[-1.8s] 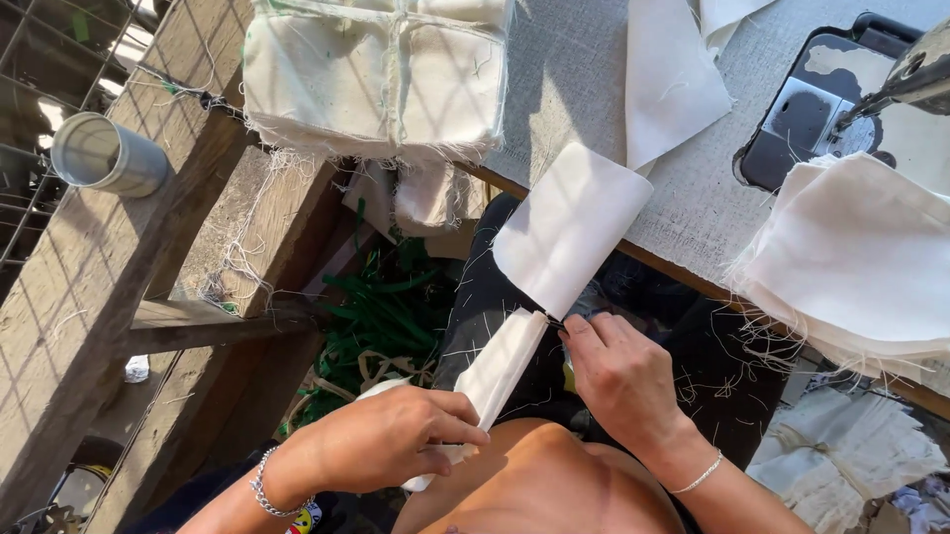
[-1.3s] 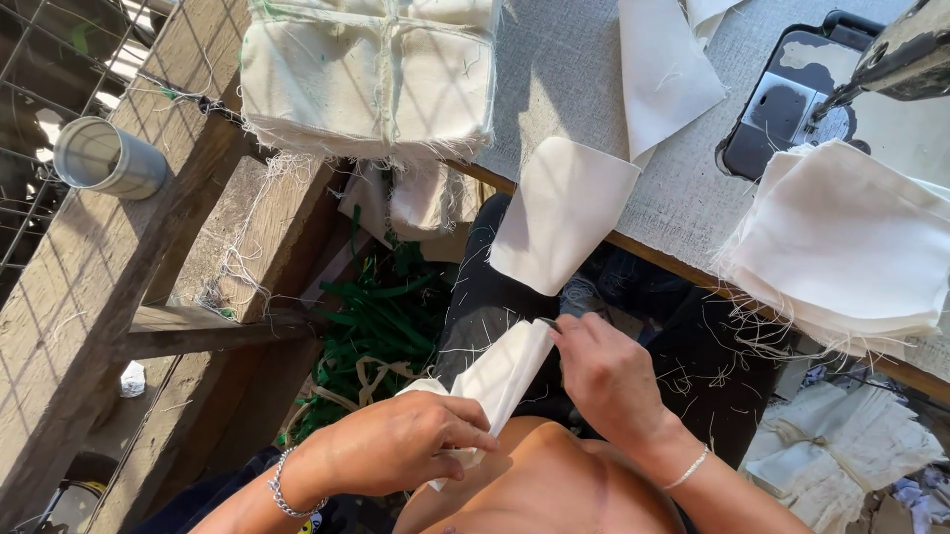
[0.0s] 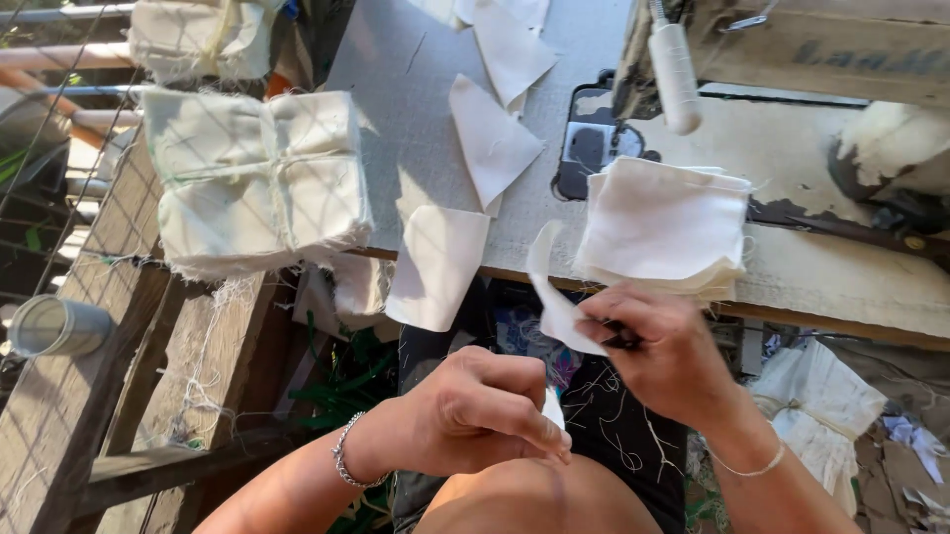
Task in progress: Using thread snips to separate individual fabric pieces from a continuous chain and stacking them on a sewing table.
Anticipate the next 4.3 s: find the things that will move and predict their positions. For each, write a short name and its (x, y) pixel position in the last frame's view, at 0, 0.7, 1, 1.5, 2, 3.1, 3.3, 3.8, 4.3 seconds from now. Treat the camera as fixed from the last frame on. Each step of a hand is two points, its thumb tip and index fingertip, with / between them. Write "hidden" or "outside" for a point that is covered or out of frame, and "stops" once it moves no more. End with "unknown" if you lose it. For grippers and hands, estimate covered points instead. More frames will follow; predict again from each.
black thread snips: (619, 335) (639, 364) (651, 353) (657, 341) (799, 249) (701, 204) (703, 206) (711, 208) (698, 208)
white fabric piece: (552, 415) (536, 386) (544, 357) (555, 347) (657, 290) (659, 232) stops
white fabric piece: (557, 297) (548, 376) (549, 351) (558, 342) (658, 282) (660, 224) stops
left hand: (550, 441)/(563, 446) (559, 303)/(556, 306) (528, 281)/(524, 279) (527, 295)/(515, 278) (593, 267)/(590, 270) (640, 220)/(627, 179) (636, 216)/(625, 190) (638, 210)/(611, 170) (615, 196)/(622, 176)
right hand: (576, 328)/(577, 319) (592, 386)/(572, 352) (604, 357)/(601, 339) (613, 346)/(612, 339) (747, 237)/(758, 233) (719, 206)/(720, 192) (720, 206)/(723, 191) (720, 205)/(726, 193) (719, 214)/(716, 203)

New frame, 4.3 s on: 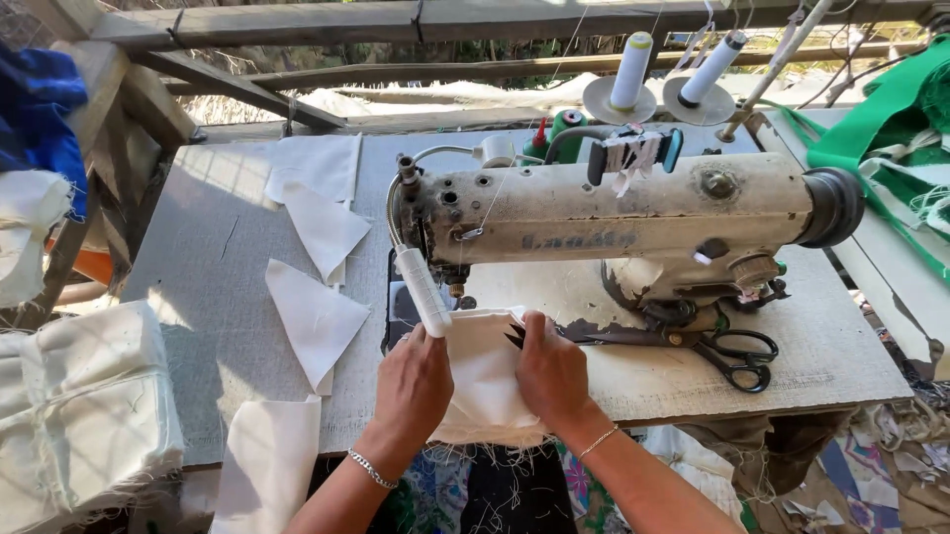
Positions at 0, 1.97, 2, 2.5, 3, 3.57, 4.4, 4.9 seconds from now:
black thread snips: (517, 335) (527, 376) (528, 377) outside outside outside hidden hidden
white fabric piece: (267, 463) outside outside outside outside outside hidden hidden
white fabric piece: (315, 319) (247, 436) (251, 433) (269, 455) (261, 474) outside outside outside
left hand: (438, 346)/(440, 326) outside outside outside/(291, 508) outside/(284, 533) outside unknown

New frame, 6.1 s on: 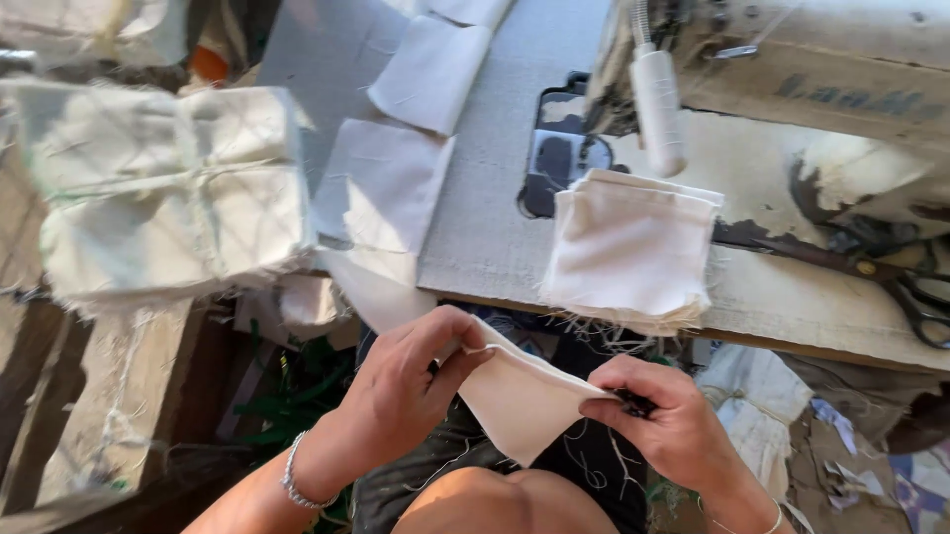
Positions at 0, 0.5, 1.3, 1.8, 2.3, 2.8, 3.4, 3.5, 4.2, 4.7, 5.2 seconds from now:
black thread snips: (635, 402) (770, 215) (689, 215) (739, 212) (451, 374) (422, 374) (431, 368) (413, 371) (451, 397) (471, 363) (498, 395)
white fabric piece: (520, 405) (663, 265) (643, 254) hidden hidden hidden hidden hidden hidden hidden hidden
white fabric piece: (524, 399) (659, 264) (640, 254) (642, 231) stops
white fabric piece: (378, 286) (378, 286) (378, 286) (409, 315) (414, 426) (393, 427) outside outside outside outside (452, 461)
white fabric piece: (383, 185) (383, 185) (383, 185) (383, 185) (369, 286) (370, 289) (307, 423) (315, 430) (298, 447) (406, 356) (448, 451)
left hand: (484, 346)/(472, 349) (591, 188)/(585, 180) (626, 245)/(626, 193) (426, 267)/(405, 252) (407, 386)/(404, 372) (406, 404)/(414, 334) outside/(347, 480) outside/(346, 493) outside/(359, 480) outside (437, 408)/(431, 412)
right hand: (585, 404)/(589, 396) (739, 206)/(736, 212) (698, 217)/(705, 200) (702, 205)/(749, 201) (458, 382)/(454, 361) (432, 379)/(423, 362) (437, 377)/(437, 357) (425, 378)/(419, 362) (425, 405)/(447, 409) (431, 371)/(446, 379) (454, 406)/(455, 398)

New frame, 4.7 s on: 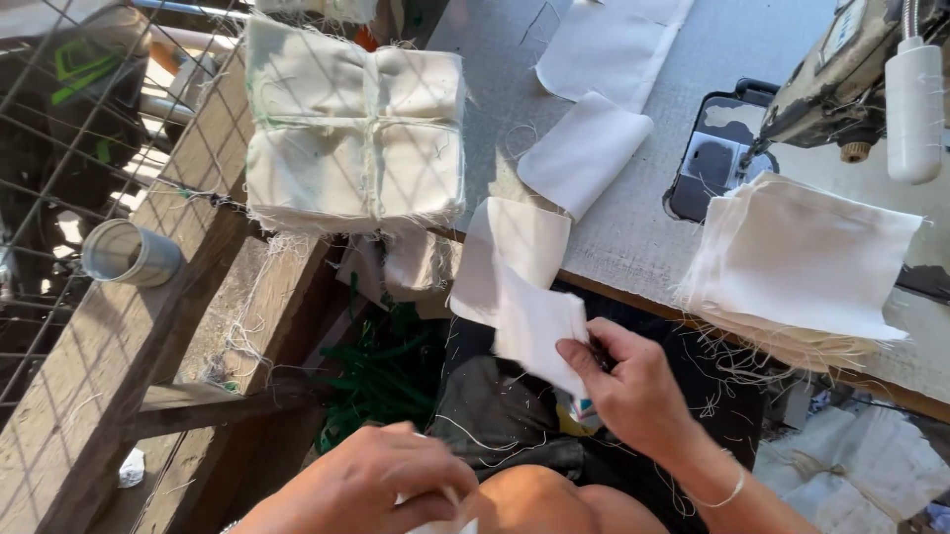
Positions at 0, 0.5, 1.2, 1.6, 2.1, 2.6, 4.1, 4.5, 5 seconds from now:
black thread snips: (600, 353) (643, 387) (855, 441) outside (873, 249) outside (544, 355) (572, 343) (538, 346)
white fabric piece: (445, 527) (610, 448) (777, 406) (916, 275) (811, 257) hidden hidden hidden hidden
white fabric piece: (539, 329) (599, 425) (729, 401) (864, 282) (791, 263) (796, 251) stops
white fabric piece: (509, 252) (509, 252) (509, 252) (509, 252) (509, 252) (515, 302) (497, 411) (438, 483) outside
white fabric piece: (585, 153) (585, 153) (585, 153) (585, 153) (585, 153) (585, 153) (559, 263) (454, 330) (465, 408)
left hand: (458, 497)/(471, 486) (594, 381)/(591, 381) (660, 332)/(660, 343) (802, 191)/(792, 176) (753, 200)/(755, 163) (558, 237)/(556, 227) (546, 372)/(565, 315) (454, 446)/(462, 365) (441, 521)/(475, 442)
right hand: (558, 351)/(568, 363) (593, 386)/(596, 379) (785, 432)/(777, 425) (943, 242)/outside (853, 241)/(898, 206) (904, 309)/(936, 288) (567, 370)/(549, 351) (569, 355)/(572, 333) (547, 354)/(546, 339)

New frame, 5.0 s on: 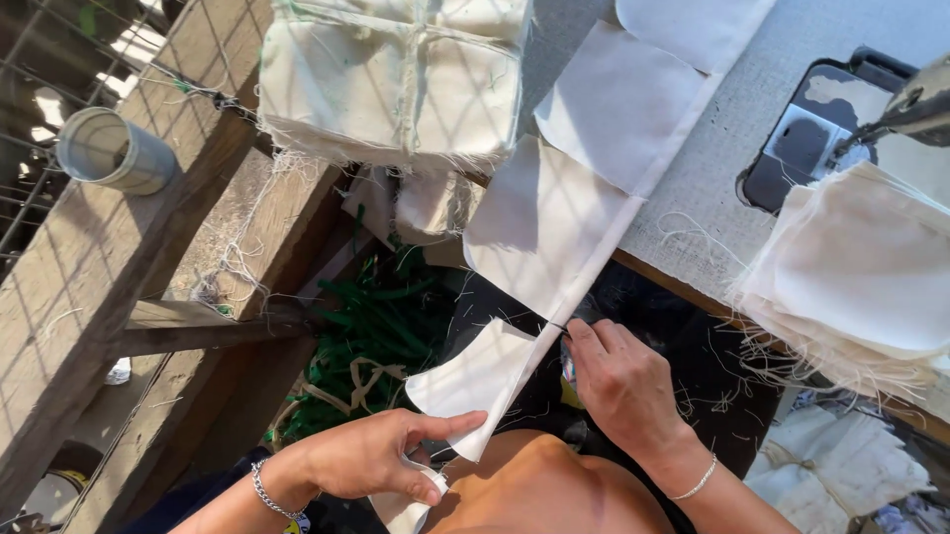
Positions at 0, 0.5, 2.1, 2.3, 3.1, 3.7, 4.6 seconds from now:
black thread snips: (561, 328) (564, 347) hidden hidden hidden outside outside
white fabric piece: (404, 501) (410, 514) hidden hidden (800, 426) (889, 442) (897, 297)
white fabric piece: (475, 381) (485, 399) (626, 300) (684, 316) (792, 406) (892, 419) (879, 291)
left hand: (442, 499)/(480, 416) (438, 514)/(498, 441) (701, 392)/(661, 394) (744, 389)/(693, 394) (889, 447)/(837, 443) (925, 423)/(898, 424) (838, 196)/(783, 198)

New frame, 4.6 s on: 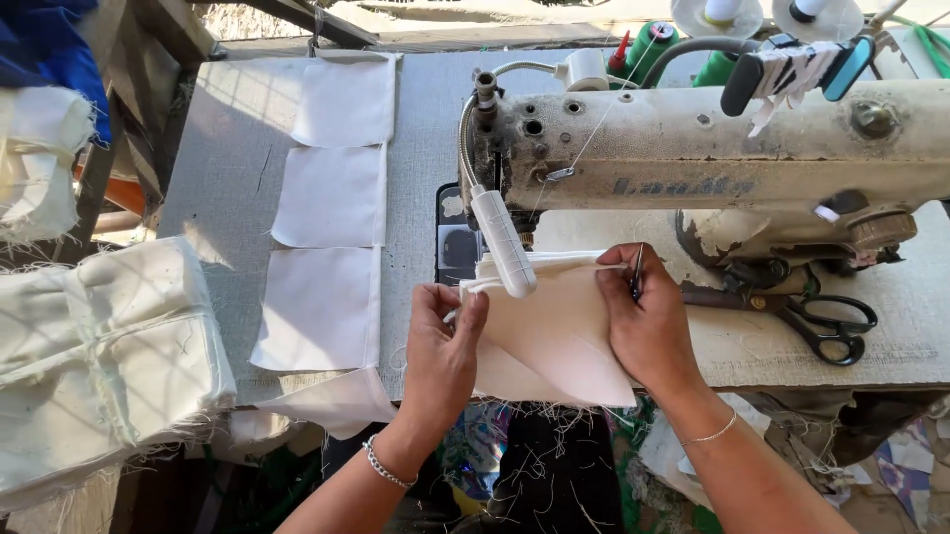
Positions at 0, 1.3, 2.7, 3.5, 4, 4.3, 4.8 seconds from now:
black thread snips: (637, 274) (557, 278) (632, 332) (551, 433) (507, 488) (438, 502) (384, 518)
white fabric piece: (552, 338) (533, 325) hidden hidden hidden hidden hidden
white fabric piece: (552, 332) (531, 320) (537, 319) (542, 311) stops
white fabric piece: (334, 399) (334, 399) (334, 399) (334, 399) (339, 473) outside outside
white fabric piece: (319, 309) (319, 309) (319, 309) (319, 309) (319, 309) (285, 410) (310, 434)
left hand: (470, 299)/(456, 306) (519, 293)/(490, 257) (573, 350)/(571, 356) (572, 391)/(574, 332) (356, 408)/(320, 418) (317, 504)/(302, 506) outside/(339, 478)
right hand: (614, 273)/(604, 266) (571, 283)/(571, 259) (596, 329)/(607, 306) (617, 416)/(608, 394) (479, 504)/(472, 453) (424, 520)/(417, 487) (389, 527)/(385, 505)

